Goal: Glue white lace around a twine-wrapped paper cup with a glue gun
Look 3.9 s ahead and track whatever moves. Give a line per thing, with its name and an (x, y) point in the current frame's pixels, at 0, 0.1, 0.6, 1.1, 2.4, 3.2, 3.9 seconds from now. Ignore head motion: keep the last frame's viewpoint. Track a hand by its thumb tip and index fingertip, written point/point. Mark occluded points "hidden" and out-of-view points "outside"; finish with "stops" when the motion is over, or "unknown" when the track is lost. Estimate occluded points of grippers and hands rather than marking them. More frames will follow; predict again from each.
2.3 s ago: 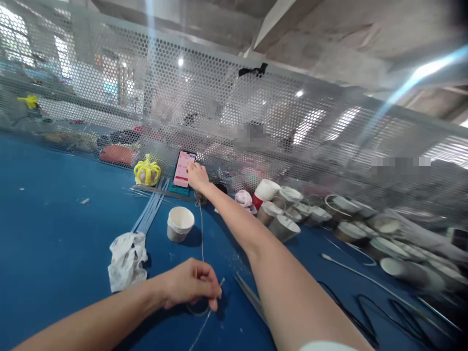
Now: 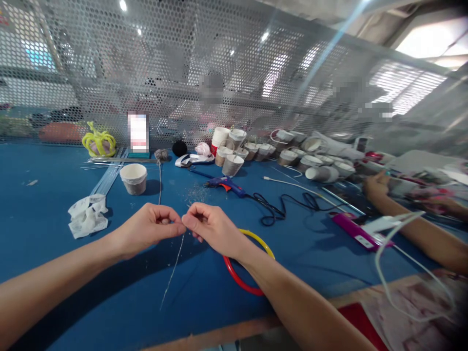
thin metal wire: (175, 263) (176, 254) (184, 239) (186, 237) (176, 228) (179, 240) (179, 238)
scissors with red and yellow handles: (235, 250) (235, 250) (235, 250) (235, 250) (235, 251) (241, 226) (241, 226)
left hand: (188, 226)/(178, 233) (187, 217)/(178, 224) (182, 209)/(178, 214) (183, 207)/(177, 213) (175, 203)/(167, 211) (179, 208)/(172, 214) (178, 207)/(170, 211)
right hand: (179, 217)/(189, 226) (182, 213)/(184, 226) (177, 220)/(182, 223) (175, 218)/(181, 221) (182, 224)/(190, 218) (172, 218)/(172, 227) (170, 216)/(177, 217)

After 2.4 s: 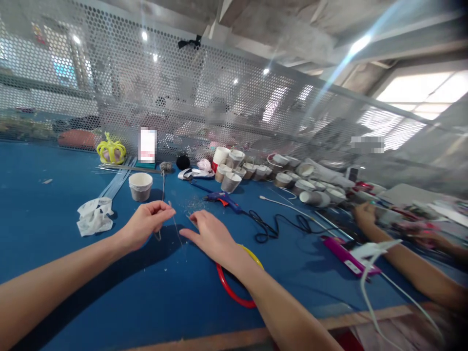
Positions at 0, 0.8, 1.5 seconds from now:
thin metal wire: (178, 232) (180, 242) (180, 240)
scissors with red and yellow handles: (228, 261) (234, 233) (234, 233)
right hand: (181, 231)/(189, 226) (175, 222)/(174, 231) (174, 220)/(179, 222)

